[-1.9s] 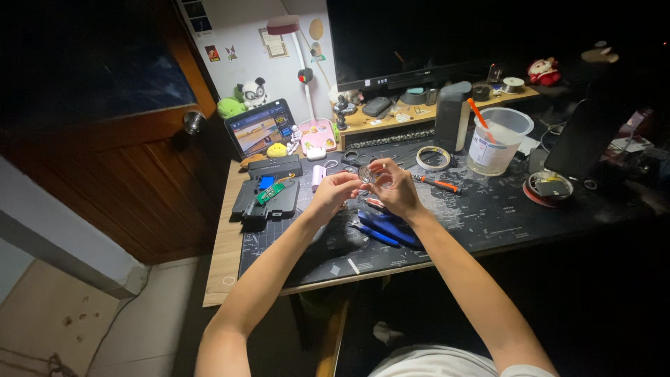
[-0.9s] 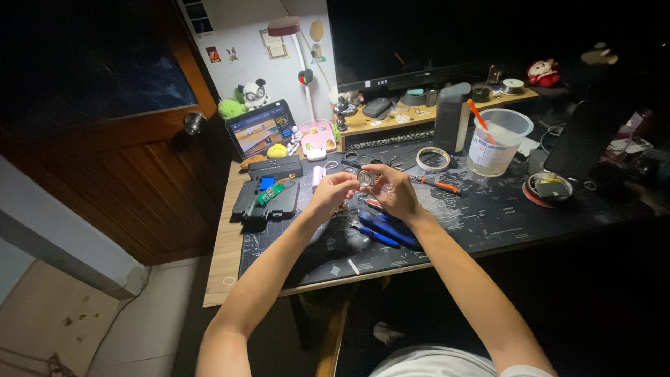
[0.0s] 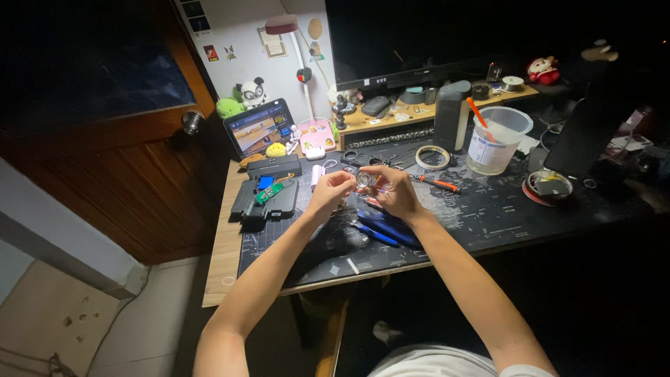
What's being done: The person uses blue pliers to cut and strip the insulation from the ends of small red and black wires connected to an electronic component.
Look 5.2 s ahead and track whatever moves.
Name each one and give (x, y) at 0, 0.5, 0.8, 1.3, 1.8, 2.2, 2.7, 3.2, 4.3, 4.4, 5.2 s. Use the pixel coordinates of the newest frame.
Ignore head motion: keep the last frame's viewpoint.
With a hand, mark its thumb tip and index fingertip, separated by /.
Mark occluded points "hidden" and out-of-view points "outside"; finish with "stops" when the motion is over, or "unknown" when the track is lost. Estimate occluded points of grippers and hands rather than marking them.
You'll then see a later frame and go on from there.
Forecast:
right hand: (357, 191)/(358, 171) (356, 188)/(354, 168) (361, 189)/(357, 167) (359, 192)/(358, 170) (360, 183)/(367, 163) (368, 170)/(359, 167) (368, 171)/(362, 195) (364, 173)/(360, 196) (357, 176)/(348, 183) stops

